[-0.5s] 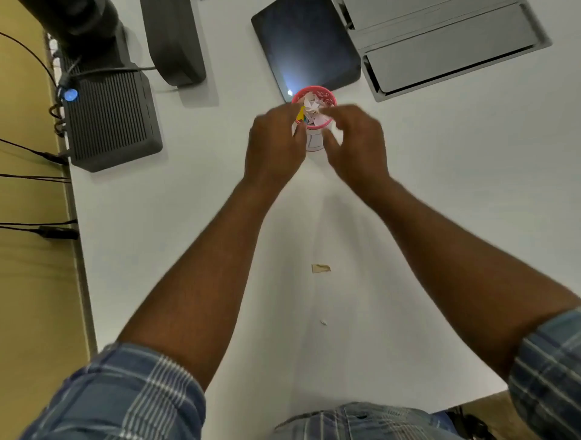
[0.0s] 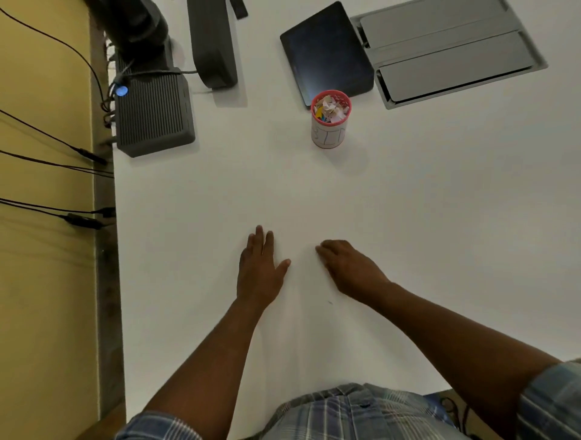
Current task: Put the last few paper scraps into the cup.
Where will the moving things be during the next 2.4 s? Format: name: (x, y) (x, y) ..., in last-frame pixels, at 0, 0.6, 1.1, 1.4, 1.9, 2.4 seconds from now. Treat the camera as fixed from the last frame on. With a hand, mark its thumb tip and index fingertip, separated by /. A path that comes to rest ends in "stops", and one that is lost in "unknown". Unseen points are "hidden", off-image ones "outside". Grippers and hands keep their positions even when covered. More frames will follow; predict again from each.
tan paper scrap: hidden hidden hidden (350, 265) (341, 193) (327, 97)
left hand: (287, 258)/(267, 231) (295, 273)/(268, 238) stops
right hand: (331, 264)/(319, 244) (338, 325)/(330, 312) (335, 314)/(334, 313) (351, 263)/(352, 262) (347, 190)/(349, 188) (333, 94)/(334, 93)

